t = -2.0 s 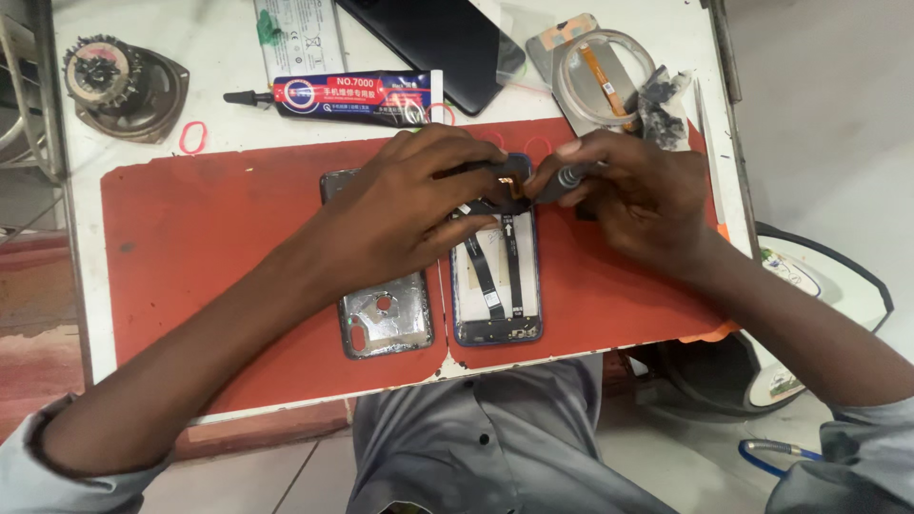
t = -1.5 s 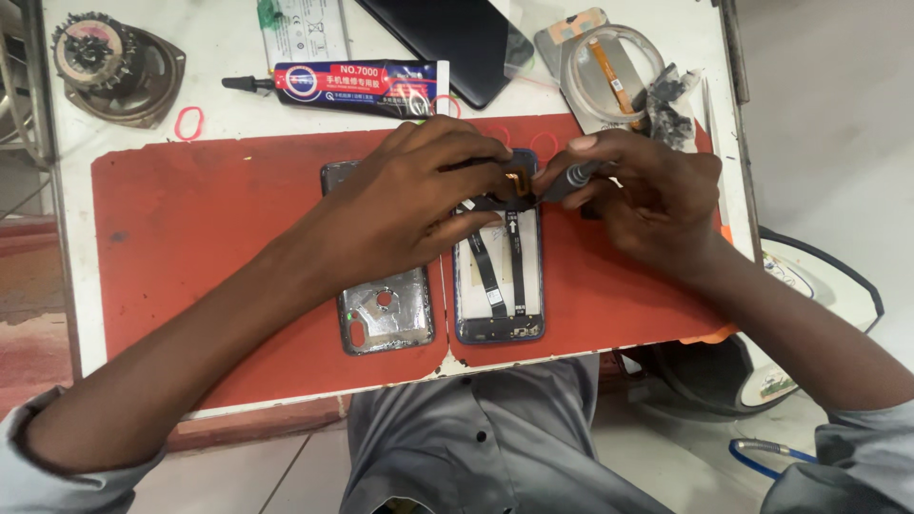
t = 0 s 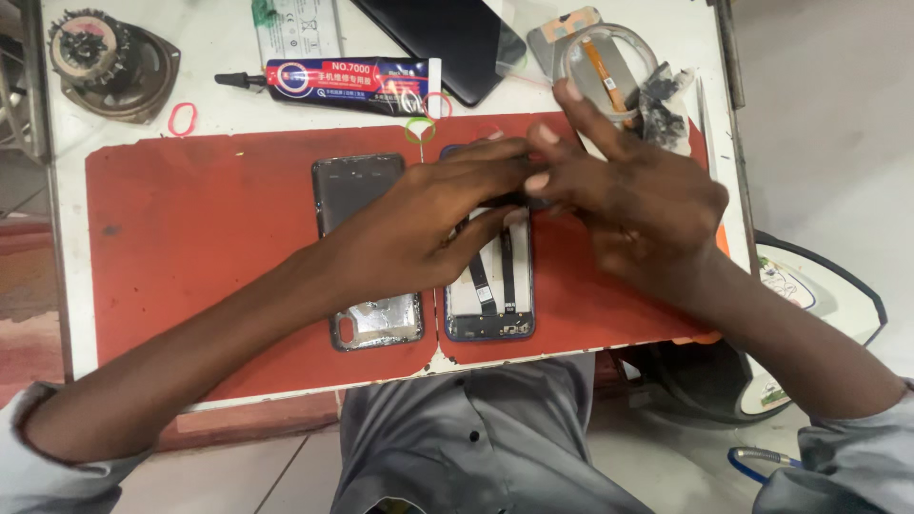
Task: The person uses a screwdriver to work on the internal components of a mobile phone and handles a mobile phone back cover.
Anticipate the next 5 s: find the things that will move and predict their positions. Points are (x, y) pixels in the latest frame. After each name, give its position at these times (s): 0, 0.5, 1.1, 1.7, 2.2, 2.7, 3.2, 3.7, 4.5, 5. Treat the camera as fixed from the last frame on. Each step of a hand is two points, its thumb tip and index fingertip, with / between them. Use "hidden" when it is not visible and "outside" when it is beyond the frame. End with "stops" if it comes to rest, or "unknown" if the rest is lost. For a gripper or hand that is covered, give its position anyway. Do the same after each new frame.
grey precision screwdriver: (537, 197) (566, 165) (568, 175) (558, 178) (557, 176) (556, 175) (551, 179) (552, 175) (566, 169) (565, 169)
left hand: (507, 214)/(542, 176) (539, 197)/(560, 151) (550, 192)/(575, 168) (559, 197)/(575, 153) (559, 209)/(528, 181) (558, 198)/(548, 165) (549, 197)/(548, 166) (548, 198)/(549, 159) (526, 168)/(567, 155) (546, 182)/(571, 159)
right hand: (569, 169)/(542, 177) (558, 208)/(555, 122) (604, 219)/(573, 135) (591, 221)/(556, 135) (577, 261)/(536, 163) (591, 231)/(551, 132) (591, 239)/(546, 139) (596, 237)/(550, 136) (615, 221)/(567, 122) (612, 218)/(562, 126)

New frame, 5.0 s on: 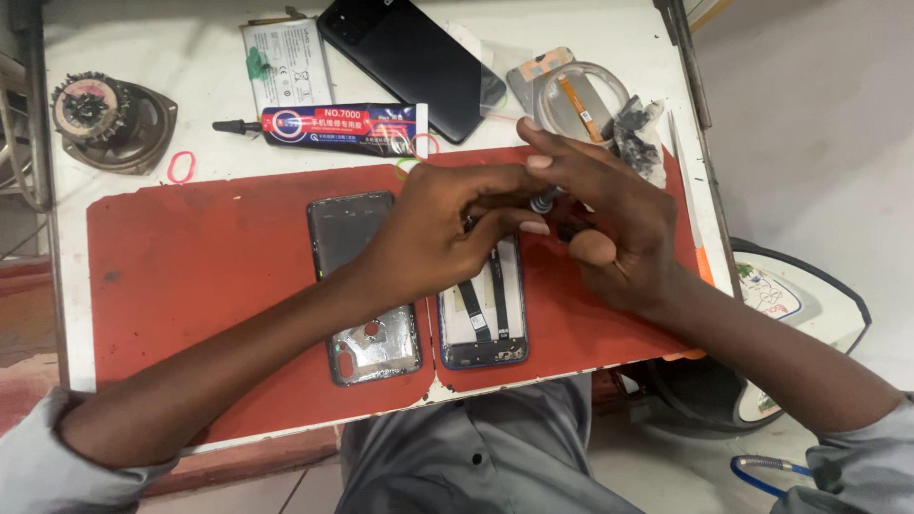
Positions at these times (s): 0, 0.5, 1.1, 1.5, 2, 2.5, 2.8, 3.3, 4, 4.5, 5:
grey precision screwdriver: (544, 201) (539, 211) (542, 212) (546, 208) (554, 201) (565, 192) (571, 189) stops
left hand: (527, 213)/(550, 190) (525, 218)/(540, 191) (535, 229)/(545, 189) (542, 235)/(544, 190) (541, 233)/(554, 189) (514, 230)/(510, 207) (502, 226)/(506, 202) (484, 230)/(498, 201) (455, 201)/(494, 199) (471, 201)/(495, 201) (479, 208)/(492, 197)
right hand: (590, 250)/(538, 160) (575, 267)/(535, 176) (579, 263)/(542, 174) (580, 263)/(541, 169) (593, 253)/(549, 157) (569, 196)/(566, 143) (555, 207)/(569, 140) (575, 203)/(567, 144) (574, 202)/(570, 156) (587, 187)/(575, 141) (586, 187)/(567, 148)

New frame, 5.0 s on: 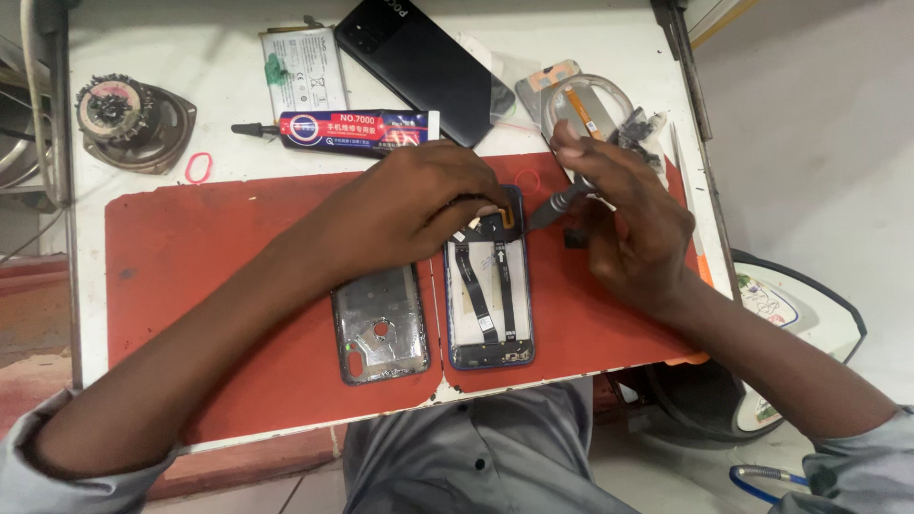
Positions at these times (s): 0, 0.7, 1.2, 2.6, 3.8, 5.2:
grey precision screwdriver: (577, 190) (576, 172) (590, 173) (527, 196) (519, 207) (518, 216)
left hand: (485, 208)/(496, 199) (506, 261)/(501, 242) (508, 264)/(508, 227) (387, 266)/(364, 253) (515, 239)/(501, 215) (507, 231)/(519, 199)
right hand: (587, 190)/(570, 151) (563, 194)/(588, 106) (576, 196)/(613, 113) (507, 238)/(525, 171) (553, 244)/(510, 179) (560, 264)/(508, 190)

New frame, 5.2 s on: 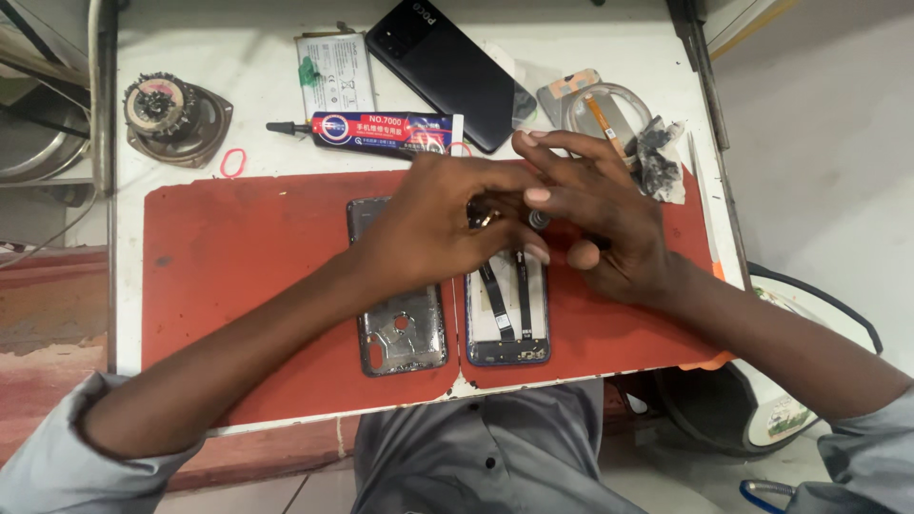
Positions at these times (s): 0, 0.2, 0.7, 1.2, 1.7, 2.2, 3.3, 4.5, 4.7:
grey precision screwdriver: (538, 218) (537, 218) (543, 217) (551, 210) (555, 209) (557, 203) (591, 178) (492, 214) (483, 224)
left hand: (526, 234)/(539, 203) (524, 222)/(548, 192) (510, 206)/(509, 198) (501, 239)/(501, 218) (509, 251)/(506, 230) (507, 248)/(502, 226) (504, 237)/(495, 226) (426, 302)/(410, 252) (446, 268)/(449, 221)
right hand: (579, 264)/(531, 193) (577, 263)/(529, 190) (564, 206)/(549, 181) (575, 193)/(556, 170) (576, 188)/(557, 167) (556, 207)/(561, 170) (569, 199)/(630, 120) (472, 253)/(487, 193) (481, 243)/(465, 212)

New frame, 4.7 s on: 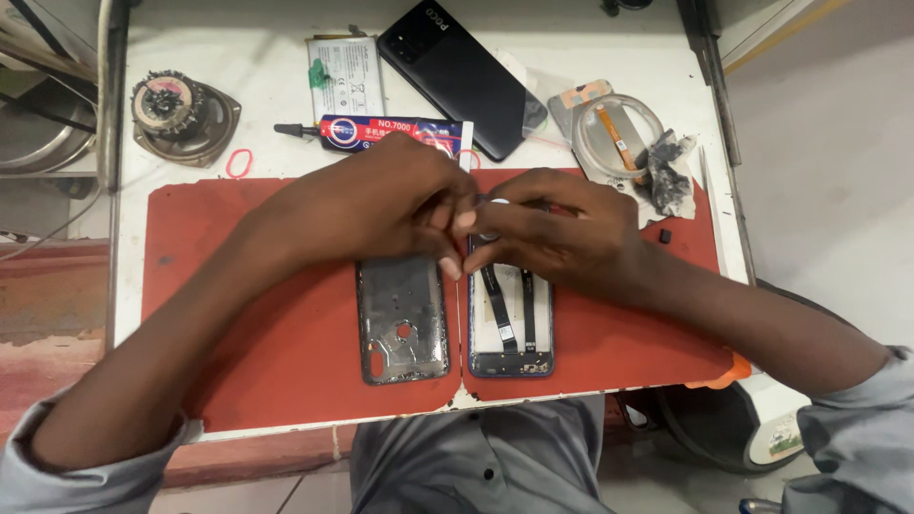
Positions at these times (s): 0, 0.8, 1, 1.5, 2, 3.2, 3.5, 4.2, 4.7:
left hand: (451, 268)/(454, 222) (471, 240)/(465, 200) (470, 230)/(472, 189) (490, 245)/(487, 204) (477, 210)/(486, 211) (488, 242)/(481, 206) (493, 239)/(498, 218) (491, 228)/(498, 217) (482, 242)/(496, 231)
right hand: (486, 244)/(472, 212) (501, 217)/(483, 194) (500, 240)/(478, 206) (517, 202)/(471, 193) (517, 195)/(471, 183) (527, 195)/(474, 172) (526, 201)/(471, 184) stops

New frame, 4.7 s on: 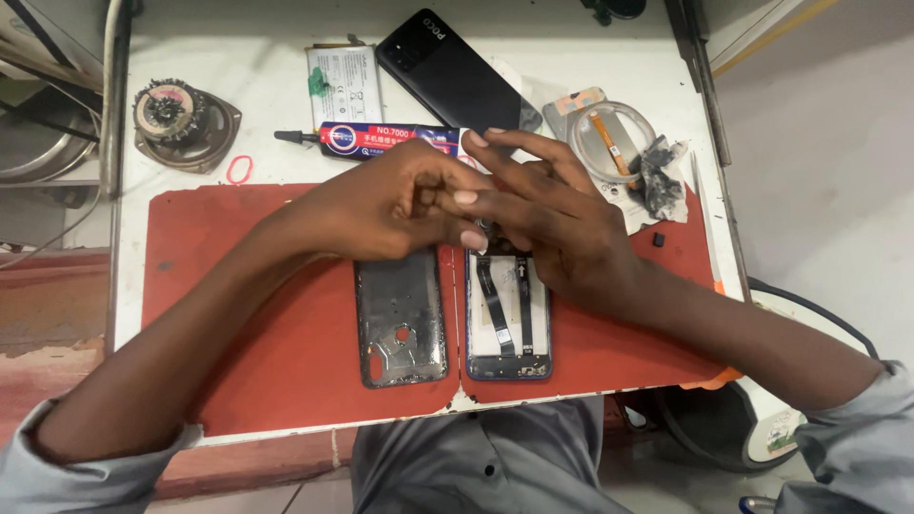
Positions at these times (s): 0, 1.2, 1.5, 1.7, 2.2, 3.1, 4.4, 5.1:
left hand: (482, 247)/(497, 236) (483, 217)/(499, 226) (474, 230)/(476, 222) (478, 234)/(502, 228) (483, 247)/(489, 227) (474, 228)/(483, 226) (472, 230)/(468, 220) (479, 231)/(510, 223)
right hand: (521, 207)/(466, 192) (526, 205)/(470, 195) (532, 213)/(464, 211) (532, 209)/(469, 195) (526, 213)/(469, 187) (505, 214)/(457, 196) (520, 203)/(475, 204) (520, 211)/(477, 195)

